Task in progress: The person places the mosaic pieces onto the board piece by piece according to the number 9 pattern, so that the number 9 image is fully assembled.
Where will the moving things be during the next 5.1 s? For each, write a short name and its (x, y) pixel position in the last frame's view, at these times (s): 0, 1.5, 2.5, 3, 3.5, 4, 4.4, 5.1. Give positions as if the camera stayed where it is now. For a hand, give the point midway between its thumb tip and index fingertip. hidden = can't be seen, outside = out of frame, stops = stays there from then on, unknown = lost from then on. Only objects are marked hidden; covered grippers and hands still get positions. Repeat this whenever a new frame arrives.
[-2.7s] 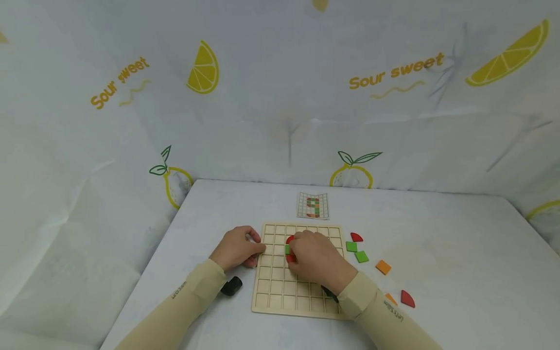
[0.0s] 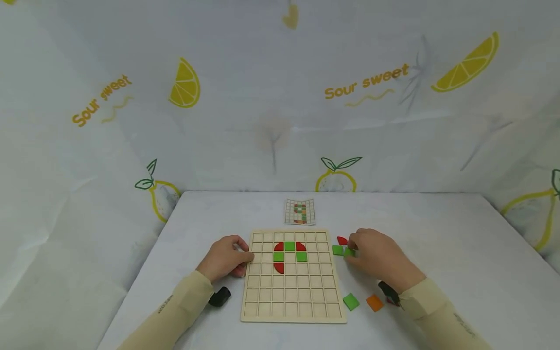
green square tile: (349, 253) (291, 265) stops
right hand: (357, 258) (301, 270) (299, 271) (300, 270) (325, 269) (369, 269) (378, 273) (372, 268)

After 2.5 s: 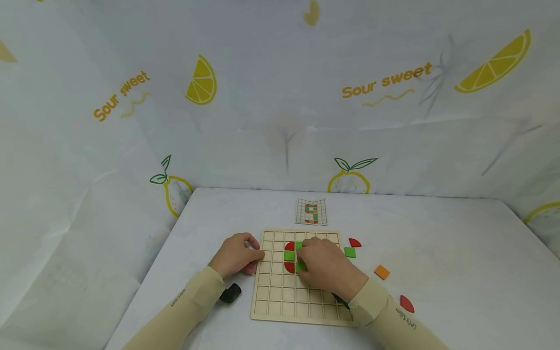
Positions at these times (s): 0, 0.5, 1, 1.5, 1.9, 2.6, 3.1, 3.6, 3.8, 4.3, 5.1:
orange square tile: (382, 272) (382, 272) (382, 272) (382, 272) (382, 271) (375, 267) (351, 259) (326, 258) (320, 261) (314, 265) (314, 268)
right hand: (310, 272) (311, 270) (337, 270) (382, 273) (391, 277) (385, 272) (360, 264) (335, 265) (327, 266) (325, 269) (323, 271)

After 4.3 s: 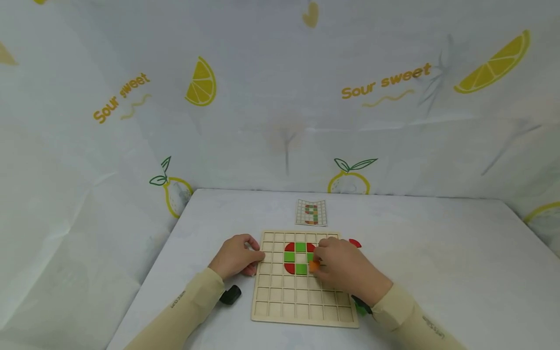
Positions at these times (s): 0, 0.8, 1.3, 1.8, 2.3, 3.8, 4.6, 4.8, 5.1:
green square tile: (362, 309) (362, 309) (362, 309) (362, 309) (362, 309) (359, 284) (317, 281) stops
right hand: (325, 270) (324, 272) (324, 274) (340, 272) (371, 307) (367, 291) (329, 285) (328, 285) (324, 285)

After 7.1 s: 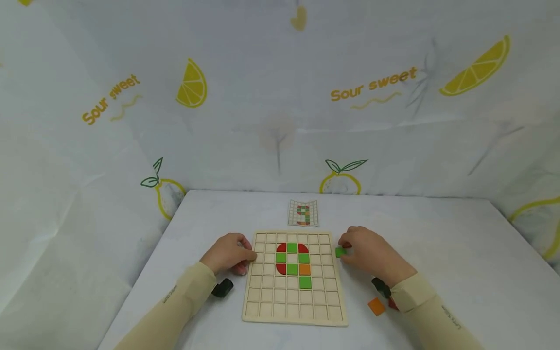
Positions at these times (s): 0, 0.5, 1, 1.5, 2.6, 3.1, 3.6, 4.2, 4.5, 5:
green square tile: (340, 253) (341, 252) (342, 253) (342, 254) (306, 295) stops
right hand: (348, 255) (349, 257) (351, 257) (351, 261) (319, 299) (318, 302) (317, 303) (316, 302) (320, 297) (372, 298)

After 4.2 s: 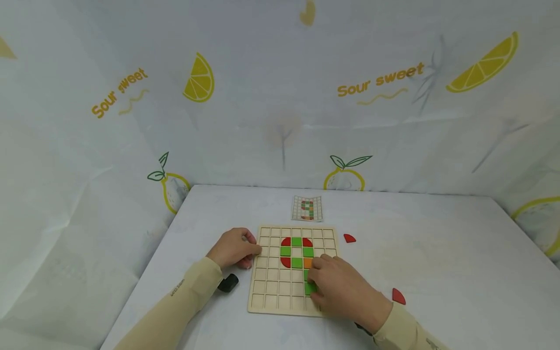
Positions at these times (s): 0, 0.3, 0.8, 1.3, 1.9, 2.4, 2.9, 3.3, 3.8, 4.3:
red quarter-circle tile: (398, 297) (398, 297) (398, 297) (398, 297) (407, 302) (381, 287) (331, 289) (314, 298) (310, 301) (311, 301)
right hand: (321, 295) (325, 290) (376, 291) (406, 310) (413, 312) (387, 299) (338, 298) (324, 305) (319, 306) (318, 307)

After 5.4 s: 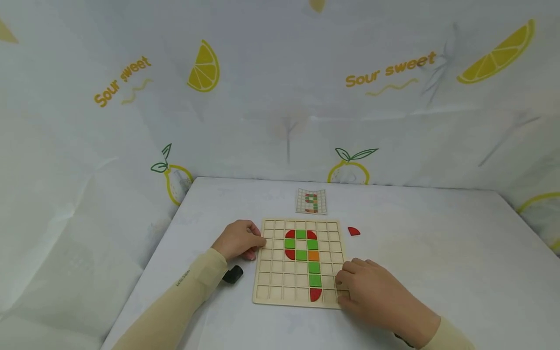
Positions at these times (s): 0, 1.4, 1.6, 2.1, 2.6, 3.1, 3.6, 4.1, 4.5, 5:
orange square tile: hidden (376, 284) (366, 278) (330, 278) (304, 290) (303, 293) stops
right hand: (347, 298) (380, 292) (370, 286) (335, 284) (312, 294) (308, 297) (307, 298) (309, 299) (321, 276) (364, 246)

